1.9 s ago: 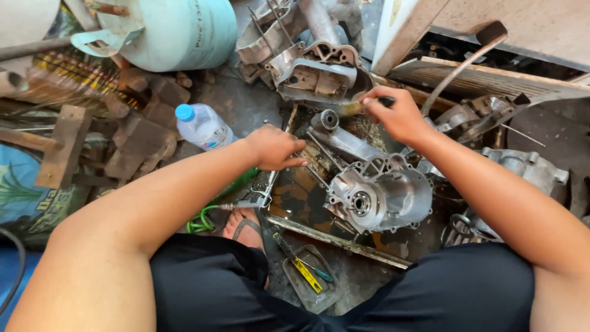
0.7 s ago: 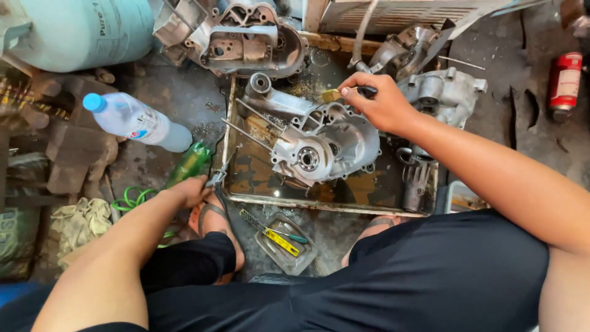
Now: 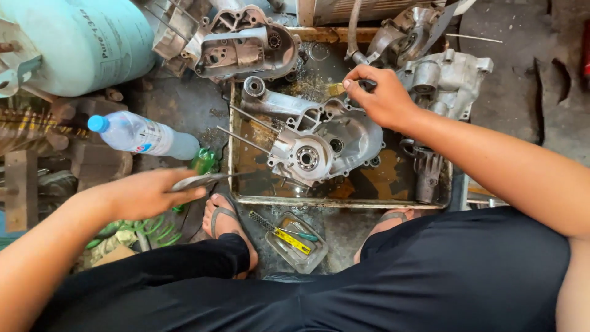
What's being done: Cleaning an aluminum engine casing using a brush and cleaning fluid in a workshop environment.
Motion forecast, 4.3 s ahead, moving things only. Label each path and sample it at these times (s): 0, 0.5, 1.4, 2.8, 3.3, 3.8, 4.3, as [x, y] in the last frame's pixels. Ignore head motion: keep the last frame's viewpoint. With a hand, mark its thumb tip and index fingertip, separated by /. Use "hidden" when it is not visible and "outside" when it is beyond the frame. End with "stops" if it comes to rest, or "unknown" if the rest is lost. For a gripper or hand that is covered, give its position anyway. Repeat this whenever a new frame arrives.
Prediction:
yellow-handled paintbrush: [345, 88] [351, 96] [355, 103] [358, 105] stops
metal air blow gun with green coiled hose: [195, 182] [305, 148] [309, 149] [300, 138] [298, 137] [295, 135] [287, 138]
left hand: [203, 194]/[200, 182] [310, 157]/[289, 159] [311, 160]/[293, 156] [303, 143]/[294, 141] [298, 138]/[291, 139] [292, 133]/[286, 139] [288, 140]/[278, 140]
right hand: [345, 82]/[345, 89] [355, 89]/[352, 93] [359, 97]/[354, 102] [361, 98]/[356, 103] stops

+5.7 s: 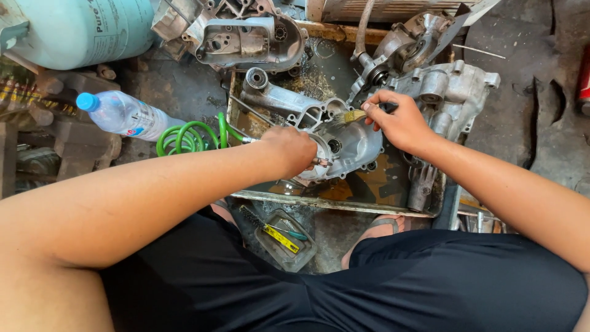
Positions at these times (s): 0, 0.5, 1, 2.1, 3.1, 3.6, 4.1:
metal air blow gun with green coiled hose: [309, 159] [305, 150] [295, 138] [277, 139] [307, 160] [302, 149] [292, 137]
left hand: [309, 165]/[297, 158] [305, 156]/[296, 148] [296, 144]/[286, 139] [278, 142]/[269, 139] [306, 167]/[296, 159] [304, 155]/[294, 147] [290, 143]/[281, 137]

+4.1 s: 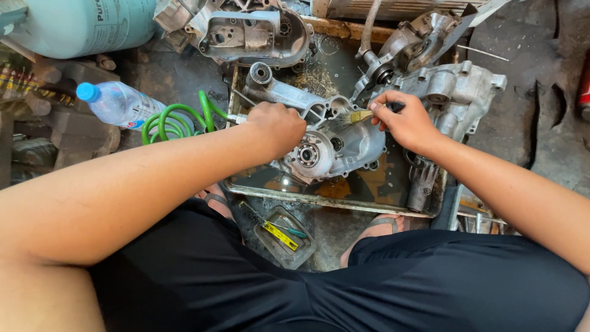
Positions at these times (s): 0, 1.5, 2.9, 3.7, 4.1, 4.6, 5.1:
metal air blow gun with green coiled hose: [295, 134] [309, 158] [294, 137] [280, 139] [297, 155] [305, 152] [298, 143]
left hand: [293, 140]/[284, 134] [309, 165]/[300, 156] [292, 144]/[285, 135] [284, 148]/[271, 139] [297, 164]/[288, 153] [303, 157]/[296, 148] [296, 149]/[288, 142]

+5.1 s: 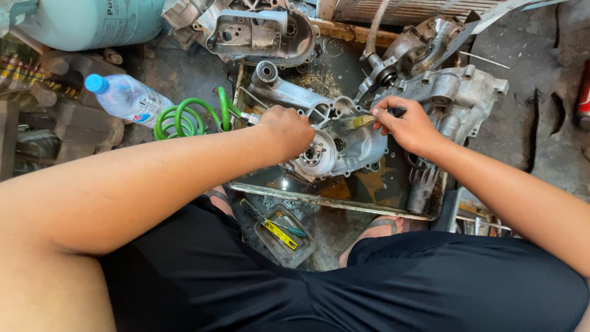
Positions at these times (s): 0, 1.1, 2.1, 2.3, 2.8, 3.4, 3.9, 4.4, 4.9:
metal air blow gun with green coiled hose: [302, 141] [303, 153] [309, 136] [304, 130] [298, 131] [294, 134] stops
left hand: [301, 146]/[293, 140] [300, 160]/[293, 150] [308, 143]/[301, 133] [303, 138]/[296, 127] [299, 138]/[292, 127] [294, 141]/[287, 131] [292, 143]/[286, 133] stops

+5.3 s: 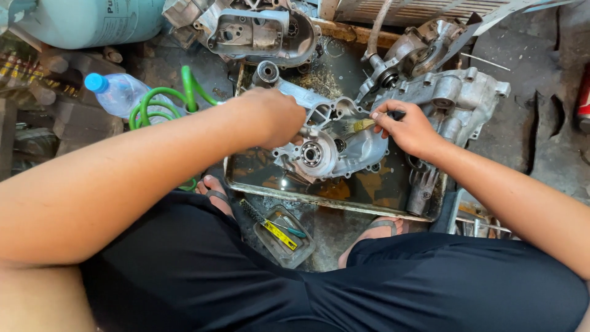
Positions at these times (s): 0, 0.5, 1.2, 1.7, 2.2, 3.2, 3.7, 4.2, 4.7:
yellow-handled paintbrush: [371, 122] [365, 130] [338, 104] [363, 104] [358, 109] [358, 120] stops
metal air blow gun with green coiled hose: [295, 127] [183, 116] [275, 117] [297, 109] [291, 104] [285, 94] [285, 99] [281, 96] [278, 95]
left hand: [298, 141]/[284, 129] [199, 138]/[190, 141] [277, 125]/[260, 125] [292, 118]/[273, 113] [288, 113]/[272, 111] [281, 103]/[265, 104] [280, 108]/[263, 106] stops
right hand: [375, 116]/[372, 122] [370, 123]/[370, 132] [356, 94]/[348, 96] [380, 94]/[372, 96] [373, 107]/[366, 113] [374, 134]/[361, 121] stops

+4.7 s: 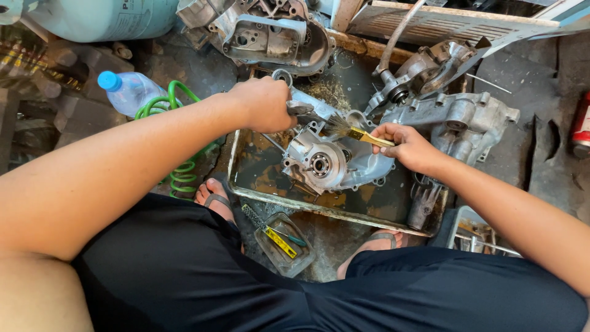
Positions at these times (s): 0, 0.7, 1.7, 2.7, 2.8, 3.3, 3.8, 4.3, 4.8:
yellow-handled paintbrush: [365, 136] [364, 140] [371, 129] stops
metal air blow gun with green coiled hose: [297, 109] [299, 114] [250, 132] [238, 196] [239, 195] [241, 189] [245, 185] [243, 178] [253, 186]
left hand: [296, 119]/[281, 114] [299, 126]/[284, 121] [242, 155]/[229, 155] [233, 189]/[230, 191] [234, 188]/[231, 190] [236, 183]/[235, 183] [238, 180]/[237, 179] [235, 171]/[234, 170] [246, 181]/[246, 179]
right hand: [382, 152]/[371, 139] [380, 153]/[367, 140] [388, 144]/[379, 131] [392, 142]/[383, 127] stops

